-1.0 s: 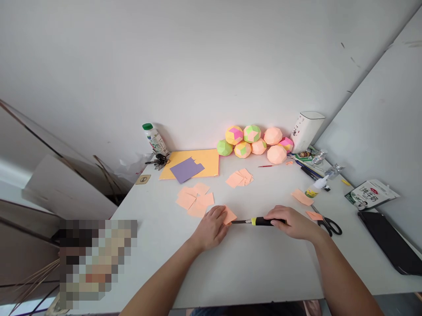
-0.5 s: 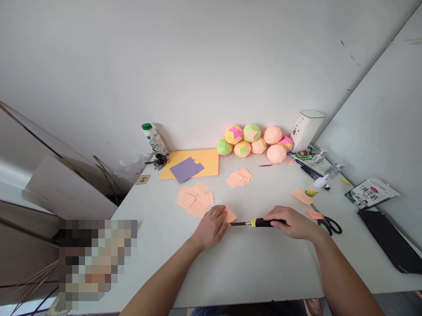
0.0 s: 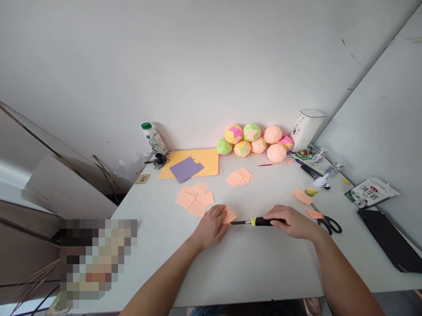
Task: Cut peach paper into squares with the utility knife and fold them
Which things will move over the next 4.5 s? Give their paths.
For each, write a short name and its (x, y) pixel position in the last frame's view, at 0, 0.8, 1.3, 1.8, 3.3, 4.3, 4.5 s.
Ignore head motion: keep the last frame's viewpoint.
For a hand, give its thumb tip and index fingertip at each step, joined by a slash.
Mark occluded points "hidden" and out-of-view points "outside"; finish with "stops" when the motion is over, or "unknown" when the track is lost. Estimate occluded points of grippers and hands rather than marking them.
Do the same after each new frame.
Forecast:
left hand: (228, 223)/(228, 222) (224, 226)/(229, 221) (223, 224)/(230, 217) (223, 224)/(230, 220) (229, 229)/(231, 214) (239, 234)/(237, 214) (239, 236)/(236, 214)

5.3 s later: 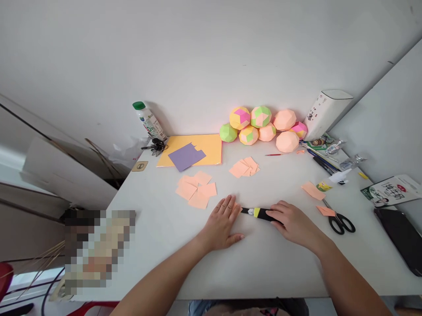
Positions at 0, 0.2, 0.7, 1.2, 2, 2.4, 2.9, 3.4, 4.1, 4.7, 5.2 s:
black and yellow utility knife: (261, 213) (263, 212) (255, 207) (254, 205) (258, 197) (258, 197) (254, 205) (257, 216) stops
folded peach paper: (235, 208) (235, 208) (236, 207) (233, 208) (230, 210) (229, 210) (226, 205) (226, 206) (227, 206) stops
right hand: (276, 219)/(265, 215) (275, 217)/(265, 214) (269, 213)/(260, 208) (265, 211)/(257, 206) (269, 205)/(262, 198) (269, 205)/(263, 199) (268, 211)/(259, 205) (271, 219)/(260, 215) stops

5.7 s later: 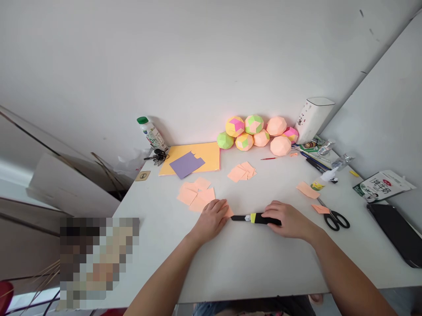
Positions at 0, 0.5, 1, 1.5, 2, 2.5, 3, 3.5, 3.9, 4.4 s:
black and yellow utility knife: (256, 218) (258, 218) (256, 217) (253, 214) (259, 207) (259, 216) (257, 214) (253, 211) (251, 210) (250, 209)
left hand: (227, 216)/(231, 210) (223, 216)/(231, 207) (224, 215)/(231, 207) (223, 216)/(228, 209) (228, 219)/(228, 209) (228, 215)/(229, 206) (224, 214)/(229, 212) (222, 214)/(227, 210) (222, 215)/(225, 214) (222, 216)/(223, 215)
right hand: (271, 222)/(260, 218) (272, 222)/(261, 219) (269, 220)/(259, 217) (265, 217)/(257, 214) (272, 211)/(262, 208) (274, 218)/(263, 216) (270, 217)/(261, 215) (263, 215)/(256, 213) (262, 215)/(254, 212) (259, 214)/(252, 211)

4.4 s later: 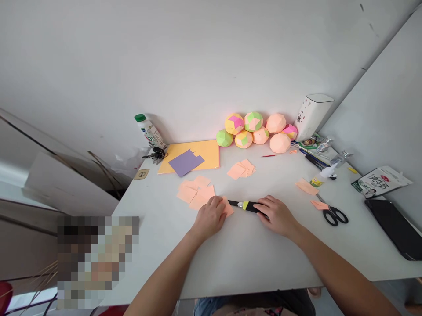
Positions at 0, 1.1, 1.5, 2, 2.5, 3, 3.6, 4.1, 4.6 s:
peach paper square: hidden hidden hidden hidden hidden (226, 214) (223, 214) (198, 191) (198, 197)
left hand: (222, 213)/(223, 212) (222, 213)/(224, 211) (226, 214)/(226, 207) (223, 208)/(225, 211) (205, 198)/(210, 198) (227, 213)/(228, 201) (224, 216)/(228, 201) (205, 200)/(208, 189) (223, 210)/(230, 202)

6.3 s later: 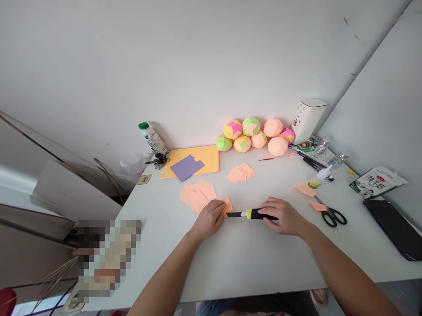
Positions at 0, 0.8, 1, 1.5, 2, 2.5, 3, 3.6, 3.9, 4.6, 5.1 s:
folded peach paper: (226, 206) (227, 209) (227, 210) (229, 212) (230, 211) (229, 214) (230, 213) (232, 213) (233, 213) hidden hidden
left hand: (222, 213)/(230, 209) (219, 213)/(224, 218) (216, 214)/(224, 215) (218, 221)/(227, 218) (225, 219)/(229, 214) (219, 223)/(231, 216) (219, 216)/(228, 217) (240, 238)/(233, 209) (239, 242)/(234, 207) unknown

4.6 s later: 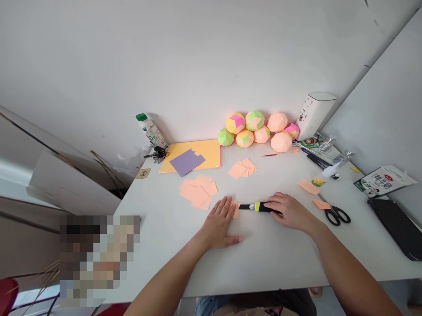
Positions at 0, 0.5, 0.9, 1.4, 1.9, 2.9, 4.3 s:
black and yellow utility knife: (261, 207) (258, 207) (256, 206) (255, 205) (257, 206) (250, 202) (269, 199)
right hand: (273, 209)/(263, 208) (270, 209)/(261, 207) (269, 208)/(259, 206) (266, 208)/(256, 205) (268, 209)/(258, 206) (259, 206)/(250, 203) (281, 200)/(270, 200)

